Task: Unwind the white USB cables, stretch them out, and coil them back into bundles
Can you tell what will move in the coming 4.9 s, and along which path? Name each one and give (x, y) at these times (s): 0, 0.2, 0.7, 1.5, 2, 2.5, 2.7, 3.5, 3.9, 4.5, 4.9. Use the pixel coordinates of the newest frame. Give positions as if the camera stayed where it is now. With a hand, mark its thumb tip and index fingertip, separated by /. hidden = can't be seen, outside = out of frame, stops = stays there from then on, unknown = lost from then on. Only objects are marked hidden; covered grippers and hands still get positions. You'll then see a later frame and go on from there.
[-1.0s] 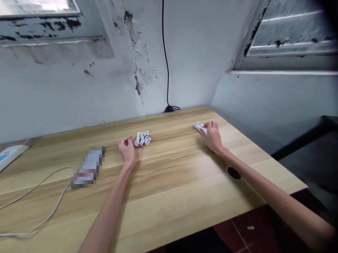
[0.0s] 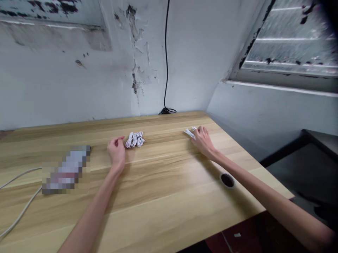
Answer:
white USB cable: (191, 134) (188, 135) (168, 140) (164, 145) (163, 147) (167, 143) (166, 144) (165, 149) (165, 147) (162, 147) (161, 152)
left hand: (120, 140)/(124, 137) (119, 140)/(123, 137) (146, 144)/(147, 146) (161, 151)/(162, 151) (160, 150)/(160, 150) (157, 148)/(157, 149) (153, 144)/(152, 145) (156, 150)/(157, 152) (158, 146)/(158, 150) (154, 144)/(153, 145) (148, 143)/(152, 145)
right hand: (194, 136)/(193, 133) (192, 138)/(189, 136) (170, 144)/(171, 144) (164, 153)/(167, 153) (165, 150)/(163, 154) (169, 154)/(173, 153) (167, 153)/(168, 152) (168, 148)/(162, 150) (170, 144)/(163, 146) (174, 144)/(170, 146) (183, 140)/(180, 143)

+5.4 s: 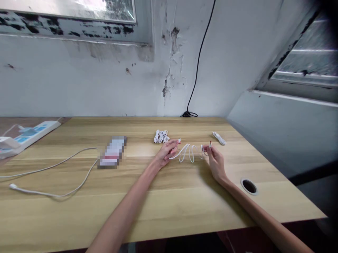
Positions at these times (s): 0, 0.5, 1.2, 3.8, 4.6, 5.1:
white USB cable: (191, 153) (196, 181) (194, 182) (194, 175) (190, 179) (190, 178)
left hand: (178, 142)/(180, 145) (185, 159)/(182, 166) (187, 160)/(186, 167) (161, 136)/(165, 139) (154, 181)/(150, 182) (155, 184)/(147, 175)
right hand: (208, 148)/(202, 150) (205, 162)/(201, 169) (196, 162)/(193, 171) (267, 151)/(257, 147) (232, 181)/(233, 183) (236, 189)/(226, 179)

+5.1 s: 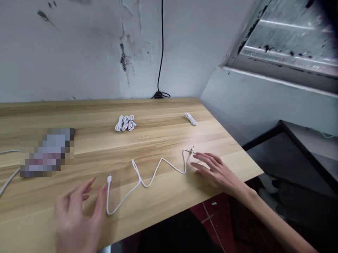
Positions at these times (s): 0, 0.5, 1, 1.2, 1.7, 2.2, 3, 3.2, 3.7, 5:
white USB cable: (157, 167) (157, 167) (156, 162) (157, 160) (158, 163) (161, 160) (161, 167) (162, 166) (162, 164) (164, 160)
left hand: (106, 189)/(93, 179) (140, 195)/(143, 181) (148, 192)/(153, 183) (168, 179)/(168, 183) (182, 168)/(179, 173) (181, 171)/(177, 174) (180, 180)/(182, 178) (170, 183)/(172, 179) (158, 177)/(160, 173) (164, 177)/(169, 173)
right hand: (201, 169)/(192, 163) (186, 160)/(187, 155) (187, 146)/(187, 152) (188, 143)/(193, 153) (194, 149)/(195, 148) (191, 160)/(198, 163) (173, 158)/(177, 156) (175, 158)/(175, 153) (175, 159)/(172, 155) (161, 156)/(161, 152)

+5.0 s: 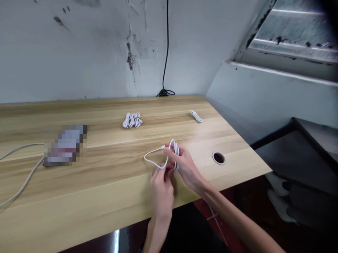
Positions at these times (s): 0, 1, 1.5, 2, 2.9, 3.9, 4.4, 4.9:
white USB cable: (169, 155) (176, 142) (175, 139) (175, 138) (168, 149) (173, 154) (172, 156) (172, 157)
left hand: (169, 170)/(174, 167) (162, 138)/(158, 143) (155, 131)/(150, 139) (157, 132)/(155, 137) (158, 137)/(156, 143) (171, 148)/(166, 141) (171, 149)/(169, 149) (172, 149)/(170, 151)
right hand: (166, 150)/(166, 146) (176, 123)/(180, 134) (177, 123)/(182, 136) (177, 122)/(180, 135) (169, 131)/(164, 144) (162, 159)/(164, 156) (162, 164)/(164, 160) (162, 164)/(167, 162)

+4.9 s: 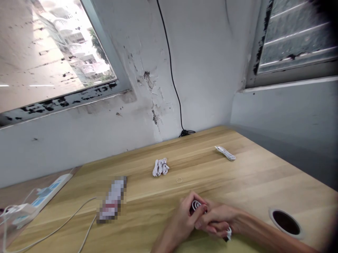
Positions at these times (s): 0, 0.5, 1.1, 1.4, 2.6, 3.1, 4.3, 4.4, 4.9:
white USB cable: (209, 218) (204, 212) (193, 203) (195, 211) (199, 216) (202, 220) (197, 211) (196, 209) (195, 204)
left hand: (205, 207)/(205, 208) (200, 199)/(197, 201) (192, 192)/(188, 197) (197, 198)/(192, 205) (196, 194)/(207, 211) (199, 199)/(211, 212) (191, 188)/(198, 208) (193, 190)/(199, 208) (190, 185)/(194, 199)
right hand: (198, 229)/(204, 225) (195, 223)/(194, 218) (191, 218)/(201, 218) (196, 230)/(210, 224) (193, 225)/(215, 228) (192, 225)/(205, 235) (194, 218)/(206, 224) (194, 220)/(207, 224) (192, 208)/(204, 217)

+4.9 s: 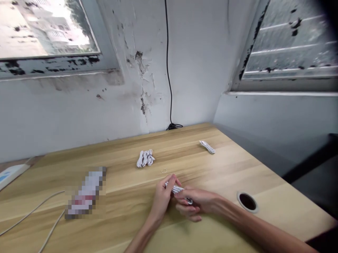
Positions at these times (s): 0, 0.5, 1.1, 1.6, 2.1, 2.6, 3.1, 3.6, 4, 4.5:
white USB cable: (179, 192) (177, 188) (174, 196) (171, 200) (181, 169) (181, 170) (177, 174) (177, 173) (178, 172) (180, 171)
left hand: (176, 175)/(179, 187) (174, 176)/(179, 183) (176, 180)/(180, 184) (169, 175)/(169, 189) (162, 170)/(163, 172) (165, 171)/(165, 175) (172, 173)/(173, 177) (171, 176)/(172, 179) (172, 176)/(172, 178) (177, 177)/(178, 178)
right hand: (176, 195)/(186, 203) (175, 194)/(177, 198) (172, 195)/(180, 208) (167, 195)/(174, 210) (181, 166)/(183, 177) (182, 167)/(181, 177) (174, 181)/(173, 184) (176, 173)/(178, 183) (177, 177)/(178, 181) (179, 177)/(181, 180)

